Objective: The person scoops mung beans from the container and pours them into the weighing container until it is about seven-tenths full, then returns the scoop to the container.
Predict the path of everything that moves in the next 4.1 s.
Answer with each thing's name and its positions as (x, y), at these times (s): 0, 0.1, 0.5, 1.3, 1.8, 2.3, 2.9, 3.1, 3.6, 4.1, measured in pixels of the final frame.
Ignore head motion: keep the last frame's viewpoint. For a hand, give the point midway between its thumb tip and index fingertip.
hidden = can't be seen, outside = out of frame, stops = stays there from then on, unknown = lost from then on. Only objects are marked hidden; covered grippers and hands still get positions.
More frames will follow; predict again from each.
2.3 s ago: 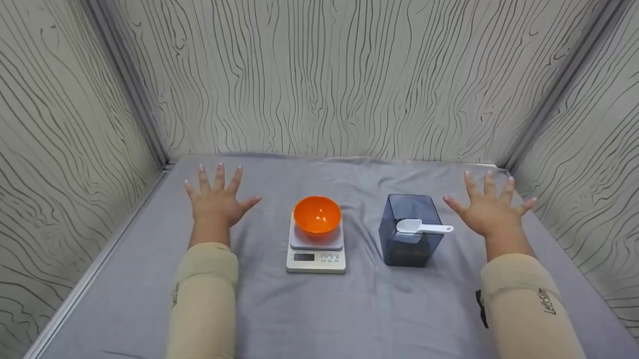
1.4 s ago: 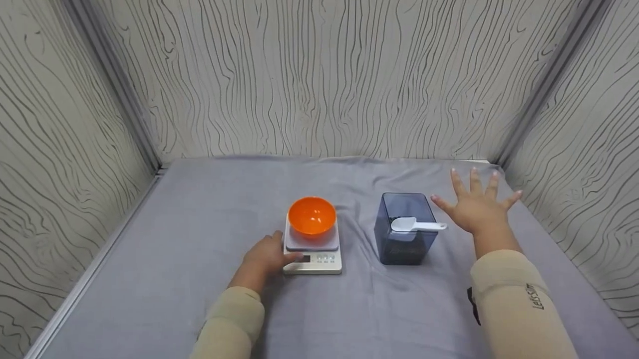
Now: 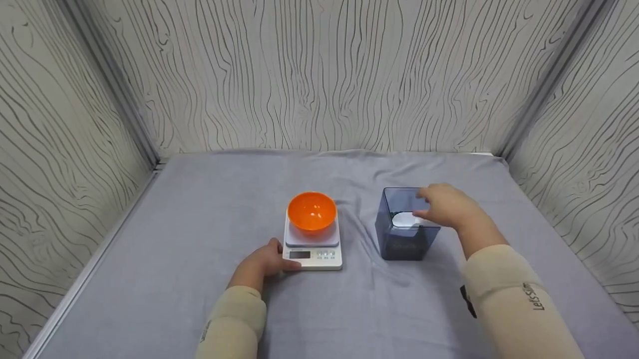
right hand: (423, 214) (425, 224) (430, 228) (429, 216) (425, 218) (416, 224) (418, 228) (422, 229) (425, 226) (433, 223)

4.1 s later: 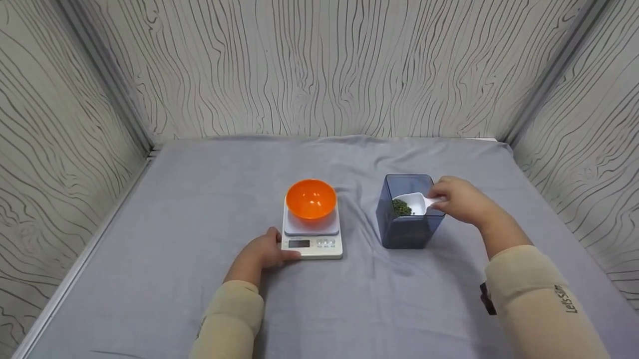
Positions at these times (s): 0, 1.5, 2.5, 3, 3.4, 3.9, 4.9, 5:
white plastic scoop: (414, 204) (424, 195) (360, 179) (344, 183) (334, 186) (328, 190) (366, 173) (375, 170)
right hand: (437, 213) (448, 210) (387, 190) (367, 193) (361, 189) (352, 193) (391, 184) (401, 181)

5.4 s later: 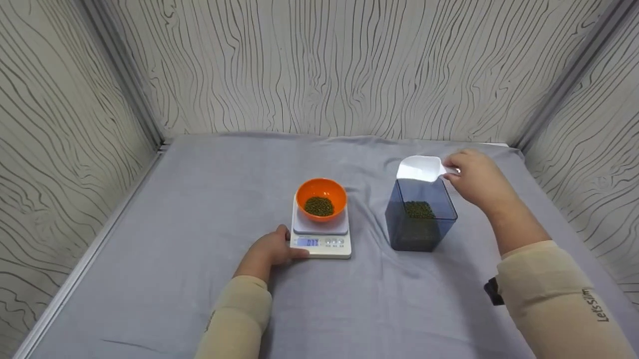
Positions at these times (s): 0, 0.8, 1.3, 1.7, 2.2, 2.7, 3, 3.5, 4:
white plastic scoop: (424, 169) (429, 202) (427, 207) (422, 210) (416, 212) (417, 211) (416, 211) (416, 209) (423, 207)
right hand: (451, 181) (453, 200) (445, 202) (441, 206) (432, 213) (434, 219) (430, 220) (431, 218) (442, 215)

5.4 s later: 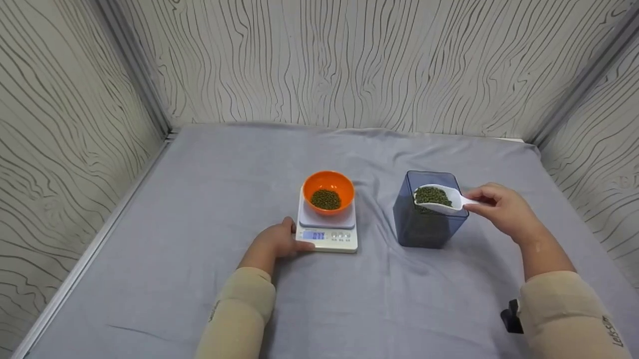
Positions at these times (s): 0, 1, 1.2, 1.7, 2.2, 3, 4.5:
white plastic scoop: (443, 199) (448, 192) (447, 186) (408, 177) (365, 182) (348, 184) (391, 168)
right hand: (470, 211) (475, 210) (472, 204) (436, 193) (393, 196) (375, 190) (420, 184)

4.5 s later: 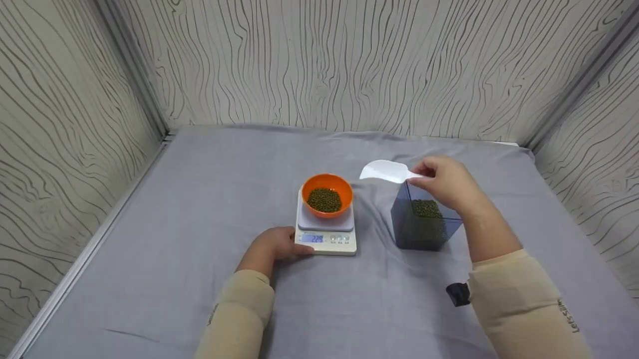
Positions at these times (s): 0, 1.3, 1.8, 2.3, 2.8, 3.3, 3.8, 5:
white plastic scoop: (389, 172) (441, 221) (435, 213) (432, 213) (431, 212) (426, 211) (425, 210) (436, 205)
right hand: (418, 188) (450, 205) (449, 209) (447, 212) (448, 213) (447, 219) (438, 219) (459, 214)

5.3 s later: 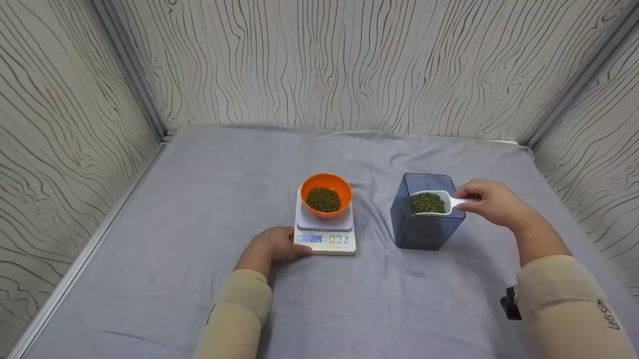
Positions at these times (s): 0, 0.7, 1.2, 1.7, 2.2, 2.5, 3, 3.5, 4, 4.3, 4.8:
white plastic scoop: (436, 203) (440, 201) (442, 197) (441, 195) (426, 182) (392, 181) (362, 185) (350, 186) (343, 187) (346, 186) (350, 184)
right hand: (460, 214) (466, 213) (467, 213) (466, 210) (451, 197) (419, 195) (389, 196) (376, 193) (368, 192) (371, 191) (375, 195)

